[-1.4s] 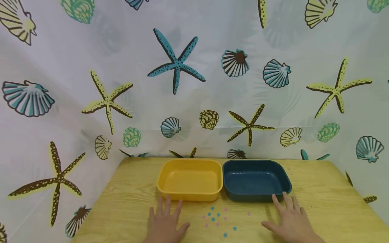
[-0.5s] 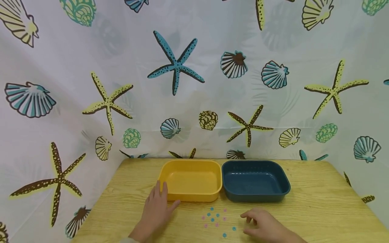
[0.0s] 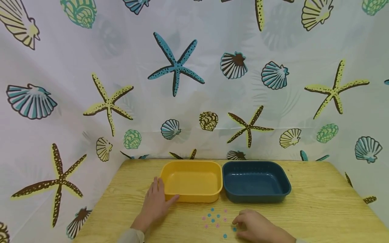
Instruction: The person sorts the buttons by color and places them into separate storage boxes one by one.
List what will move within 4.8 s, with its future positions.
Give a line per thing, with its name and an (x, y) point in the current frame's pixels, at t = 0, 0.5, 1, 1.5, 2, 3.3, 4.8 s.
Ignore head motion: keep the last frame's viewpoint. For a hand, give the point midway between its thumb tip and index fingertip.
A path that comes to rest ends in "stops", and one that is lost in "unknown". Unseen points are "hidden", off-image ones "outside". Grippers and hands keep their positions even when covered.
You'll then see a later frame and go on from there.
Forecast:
small blue button: (235, 229) (235, 229) (234, 229) (234, 228) (235, 228) (241, 208) (235, 185)
right hand: (220, 219) (219, 221) (219, 220) (219, 219) (220, 219) (227, 199) (221, 178)

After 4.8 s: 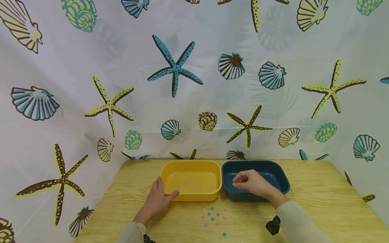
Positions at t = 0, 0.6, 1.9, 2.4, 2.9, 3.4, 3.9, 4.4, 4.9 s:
small blue button: (234, 184) (224, 183) (215, 180) (213, 178) (215, 190) stops
right hand: (220, 178) (211, 176) (202, 173) (200, 172) (199, 172) (206, 173) (215, 182) (216, 206) (214, 221)

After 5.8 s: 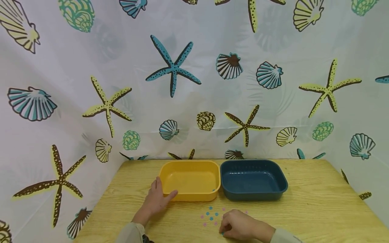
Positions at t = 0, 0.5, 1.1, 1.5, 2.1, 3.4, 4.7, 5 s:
small blue button: (223, 232) (225, 233) (228, 227) (231, 219) (233, 206) (223, 187) (212, 182) (212, 181)
right hand: (209, 223) (212, 222) (215, 216) (218, 209) (219, 198) (209, 180) (199, 176) (199, 175)

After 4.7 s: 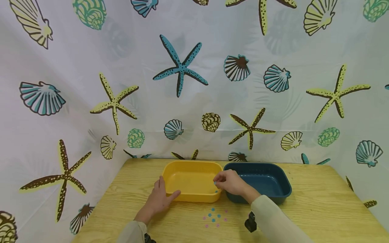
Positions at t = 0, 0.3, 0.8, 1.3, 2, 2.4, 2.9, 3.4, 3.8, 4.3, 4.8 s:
right hand: (202, 176) (202, 176) (202, 174) (202, 172) (203, 172) (205, 175) (206, 186) (208, 201) (210, 206) (207, 206) (205, 206)

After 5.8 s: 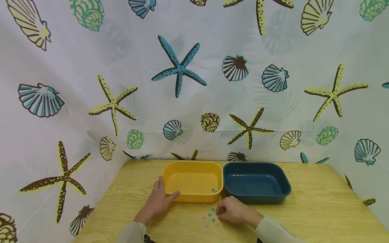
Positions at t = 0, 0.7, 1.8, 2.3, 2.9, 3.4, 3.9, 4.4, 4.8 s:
small blue button: (219, 216) (219, 214) (218, 197) (216, 190) (214, 188) (214, 185) (215, 183) (214, 180) (215, 178)
right hand: (205, 206) (207, 205) (205, 190) (203, 183) (201, 180) (201, 178) (201, 175) (202, 173) (202, 172)

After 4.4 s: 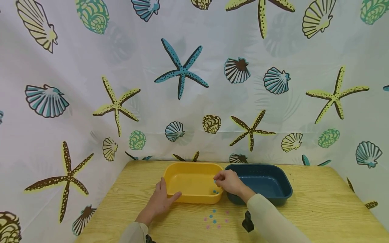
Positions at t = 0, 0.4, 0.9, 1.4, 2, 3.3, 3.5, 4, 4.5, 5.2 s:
small blue button: (216, 182) (217, 180) (216, 179) (212, 189) stops
right hand: (203, 175) (204, 173) (203, 172) (203, 171) (205, 179) (202, 208) (202, 208) stops

